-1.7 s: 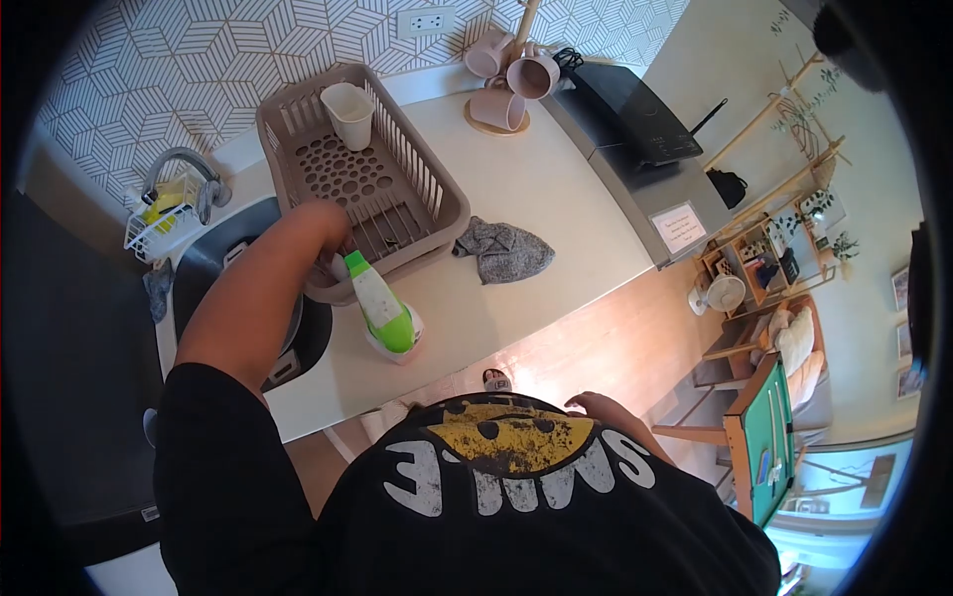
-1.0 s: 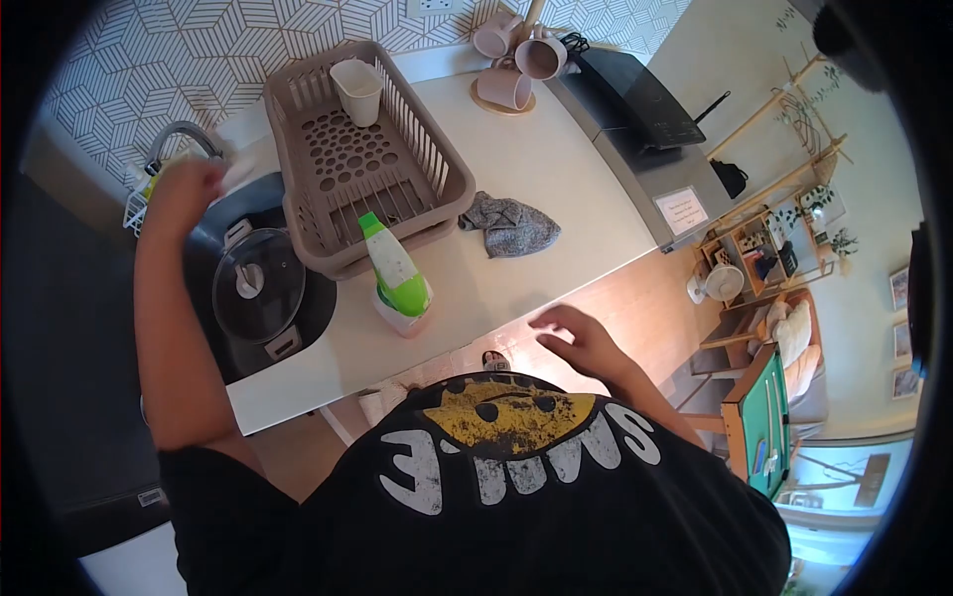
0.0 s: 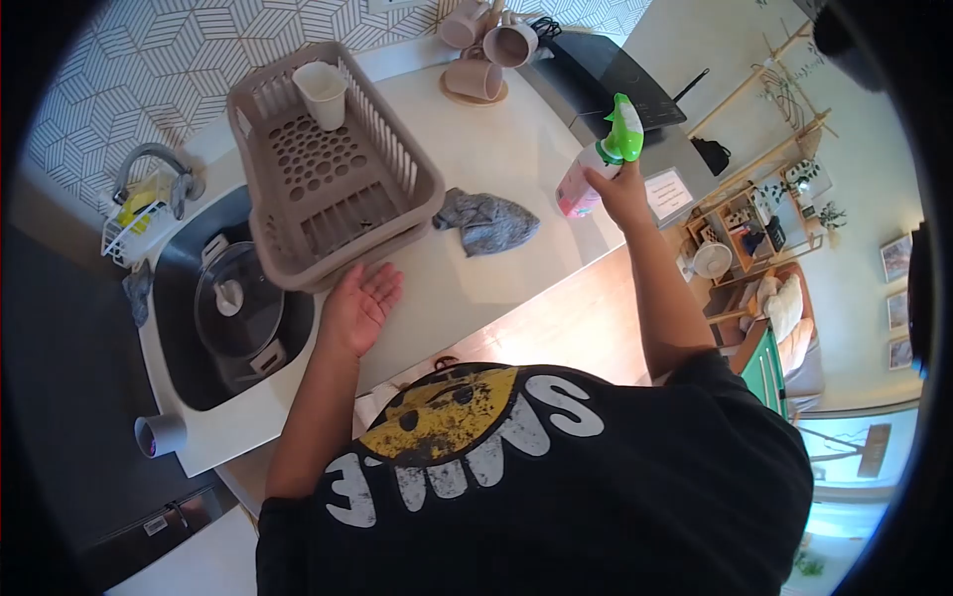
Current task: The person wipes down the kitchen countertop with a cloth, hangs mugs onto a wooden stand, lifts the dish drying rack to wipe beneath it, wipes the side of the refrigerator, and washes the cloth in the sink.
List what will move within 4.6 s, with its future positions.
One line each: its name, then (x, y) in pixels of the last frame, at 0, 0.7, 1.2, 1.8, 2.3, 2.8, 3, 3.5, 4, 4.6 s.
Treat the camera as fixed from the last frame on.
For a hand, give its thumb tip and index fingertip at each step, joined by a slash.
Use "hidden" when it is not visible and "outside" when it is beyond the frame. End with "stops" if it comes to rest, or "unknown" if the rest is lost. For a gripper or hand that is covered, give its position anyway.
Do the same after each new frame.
taupe dish drying rack: (329, 164) (332, 168) (365, 134) (328, 163) (341, 151) stops
white utensil holder: (322, 94) (335, 85) (369, 64) (332, 84) (335, 82) (335, 82) (335, 82) (325, 85) (341, 54) (364, 53)
gray wiping cloth: (487, 222) (487, 222) (466, 212) (465, 210) (466, 212) (465, 214) (465, 216) (472, 212) stops
left hand: (357, 264)/(374, 263) (366, 245)/(379, 240) (381, 177)/(375, 172) (365, 222)/(352, 213) (317, 162)/(307, 167) (244, 310)/(240, 305) (263, 199)/(256, 209) (338, 105)/(323, 104) (350, 74)/(335, 75) (403, 254)/(417, 255)
right hand: (585, 172)/(610, 143) (500, 211)/(484, 191) (473, 221)/(462, 196) (475, 218)/(466, 194) (475, 220)/(464, 195) (475, 222)/(463, 197) (474, 224)/(462, 199) (476, 218)/(466, 194) (478, 217)/(466, 195) (484, 237)/(464, 208)

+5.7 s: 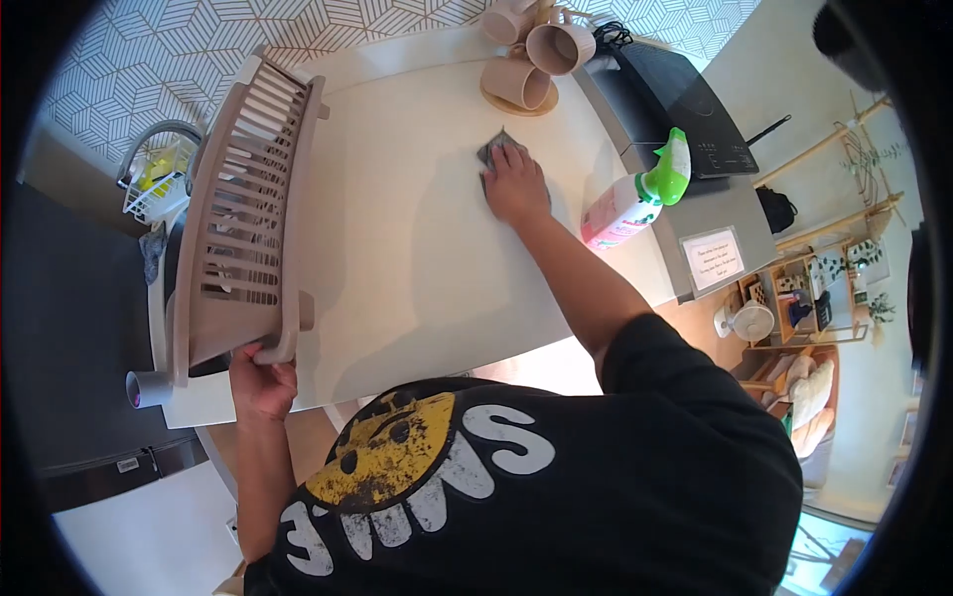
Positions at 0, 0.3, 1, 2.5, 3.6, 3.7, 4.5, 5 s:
taupe dish drying rack: (246, 223) (208, 249) (176, 279) (180, 228) (171, 219) (172, 219) (164, 225) (188, 222)
white utensil holder: (268, 107) (223, 134) (185, 162) (184, 116) (170, 139) (172, 140) (179, 131) (198, 110)
gray wiping cloth: (497, 152) (341, 198) (483, 223) (441, 64) (230, 134) (233, 134) (256, 129) (260, 166)
left hand: (255, 343)/(271, 321) (216, 371)/(229, 348) (180, 385)/(195, 367) (216, 390)/(230, 370) (222, 333)/(238, 322) (220, 333)/(237, 322) (223, 338)/(240, 325) (215, 344)/(232, 327)
right hand: (489, 173)/(500, 148) (336, 227)/(341, 199) (469, 245)/(482, 227) (420, 75)/(445, 62) (237, 151)/(234, 144) (231, 152)/(227, 147) (257, 136)/(245, 138) (272, 183)/(263, 179)

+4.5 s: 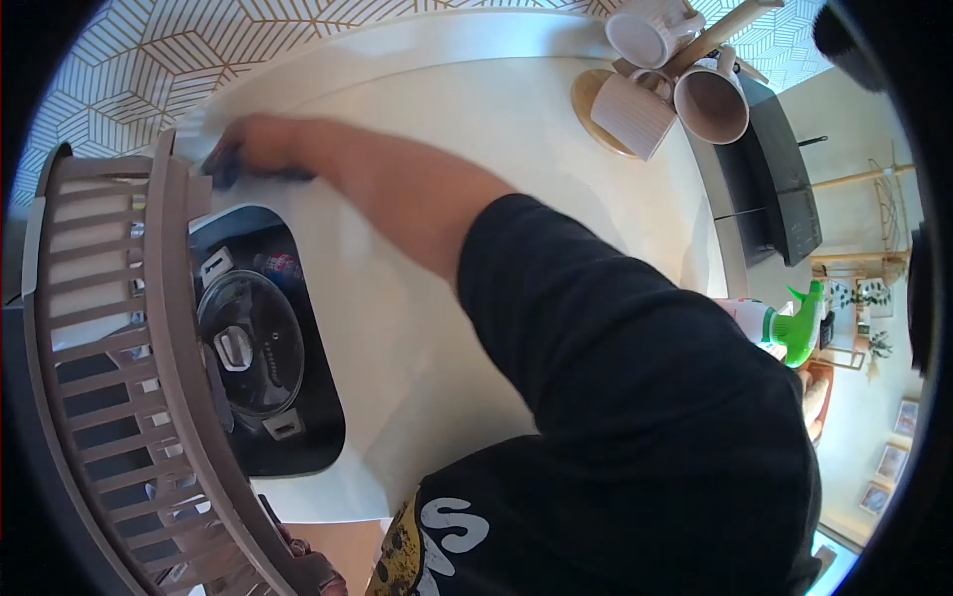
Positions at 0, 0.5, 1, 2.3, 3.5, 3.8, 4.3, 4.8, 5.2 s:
taupe dish drying rack: (134, 380) (169, 387) (268, 369) (329, 304) stops
white utensil holder: (92, 261) (109, 218) (287, 116) (379, 71) stops
gray wiping cloth: (231, 164) (248, 234) (484, 366) (373, 502) (353, 512) (351, 525) stops
gray cup with purple packet: hidden hidden hidden (164, 507) (168, 493) (184, 519) (205, 547) (201, 540) (203, 539)
pot with glass lid: (246, 346) (246, 346) (246, 346) (246, 346) (246, 346) (241, 356) (261, 329) (264, 335) (257, 352)
left hand: (265, 488)/(278, 463) (267, 514)/(277, 484) (323, 486)/(336, 452) (182, 506)/(154, 514) (188, 505)/(177, 508) (202, 532)/(191, 535) (225, 560)/(212, 561) stops
right hand: (236, 168)/(217, 172) (271, 248)/(256, 239) (482, 337)/(455, 332) (411, 495)/(380, 492) (385, 512)/(364, 507) (259, 475)/(250, 463) (295, 435)/(301, 419) (310, 411)/(283, 361) (318, 404)/(289, 364)

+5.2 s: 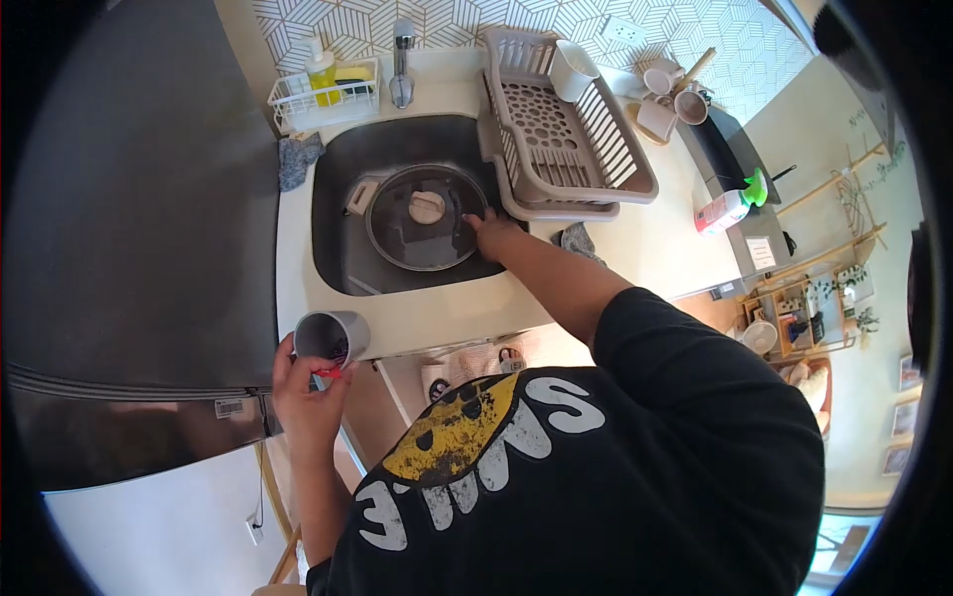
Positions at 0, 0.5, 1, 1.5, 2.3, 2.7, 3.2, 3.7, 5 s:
gray wiping cloth: (578, 241) (578, 241) (578, 241) (620, 279) (611, 280) (611, 281) (607, 279) (634, 256) (607, 248)
gray cup with purple packet: (329, 340) (460, 293) (735, 261) (750, 256) (775, 248) stops
left hand: (348, 372)/(326, 367) (477, 339)/(461, 311) (574, 319)/(576, 269) (625, 313)/(627, 270) (620, 302)/(619, 271) (620, 301)/(619, 268) (617, 303)/(615, 270) (638, 275)/(637, 254) (384, 237)/(383, 243)
right hand: (487, 246)/(467, 216) (471, 352)/(466, 264) (725, 266)/(751, 253) (742, 260)/(763, 253) (770, 254)/(791, 257) (729, 236)/(755, 227) (737, 216)/(757, 204) (646, 289)/(645, 254) (609, 262)/(611, 238)

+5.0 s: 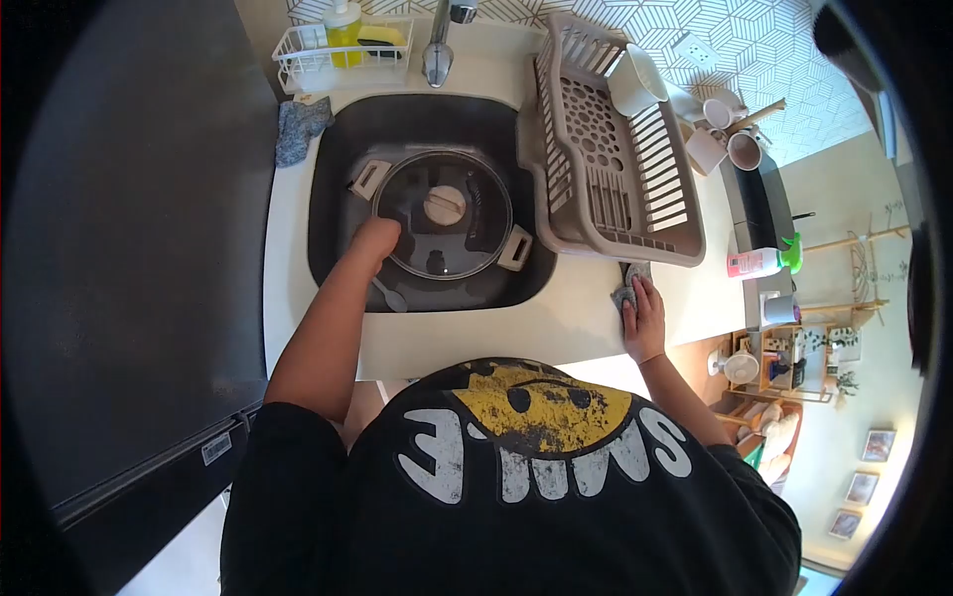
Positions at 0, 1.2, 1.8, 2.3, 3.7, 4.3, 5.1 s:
gray wiping cloth: (630, 288) (628, 294) (628, 293) (452, 167) (399, 81) (361, 59) (280, 144)
small blue-gray rag: (301, 128) (403, 150) (449, 220) stops
white wire sink caddy: (345, 58) (345, 58) (345, 58) (354, 57) (319, 228) (322, 255) (314, 286)
yellow soap pump bottle: (344, 34) (344, 34) (344, 34) (351, 33) (300, 219) (305, 254) (296, 270)
yellow and green sponge: (381, 36) (381, 36) (381, 36) (395, 36) (363, 182) (359, 202) (354, 234)
left hand: (395, 232)/(394, 236) (390, 146)/(386, 129) (375, 79)/(344, 51) (349, 63)/(333, 73) (317, 266)/(316, 271) (316, 301)/(313, 301) (307, 343)/(316, 318)
right hand: (628, 305)/(636, 280) (631, 304)/(638, 279) (630, 305)/(638, 277) (472, 144)/(461, 135) (392, 98)/(398, 92) (355, 69)/(363, 62) (282, 160)/(278, 151)

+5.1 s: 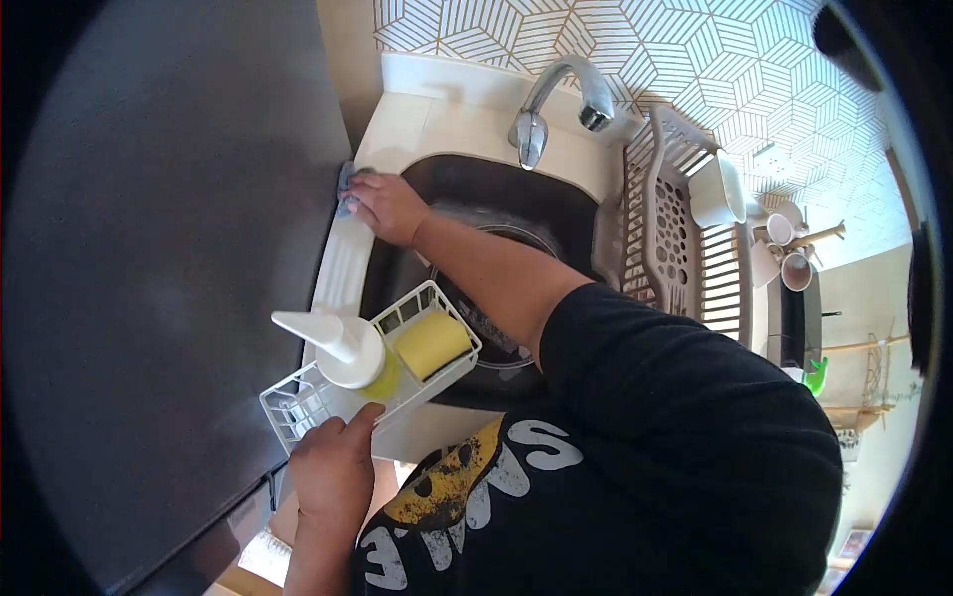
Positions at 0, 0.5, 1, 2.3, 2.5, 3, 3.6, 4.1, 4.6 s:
gray wiping cloth: (350, 188) (408, 299) (480, 422) (585, 421) (584, 419) (585, 418) (584, 416) (583, 413) (660, 415)
white wire sink caddy: (372, 372) (379, 447) (427, 228) (445, 122) (450, 123) (465, 126) stops
yellow soap pump bottle: (359, 359) (346, 443) (404, 177) (408, 79) (400, 84) (426, 91) stops
yellow and green sponge: (432, 344) (428, 402) (475, 174) (493, 89) (494, 89) (506, 88) (486, 159) (471, 270) (482, 287)
left hand: (360, 434)/(374, 412) (371, 514)/(368, 494) (403, 250)/(398, 226) (429, 85)/(402, 62) (422, 96)/(389, 67) (491, 88)/(488, 56) (475, 164)/(445, 149) (470, 259)/(462, 233) (365, 264)/(359, 238)
right hand: (350, 207)/(346, 194) (335, 387)/(323, 384) (469, 421)/(483, 405) (587, 433)/(595, 430) (585, 431)/(593, 428) (586, 430)/(593, 428) (585, 428)/(594, 427) (585, 418)/(596, 420) (684, 395)/(673, 400)

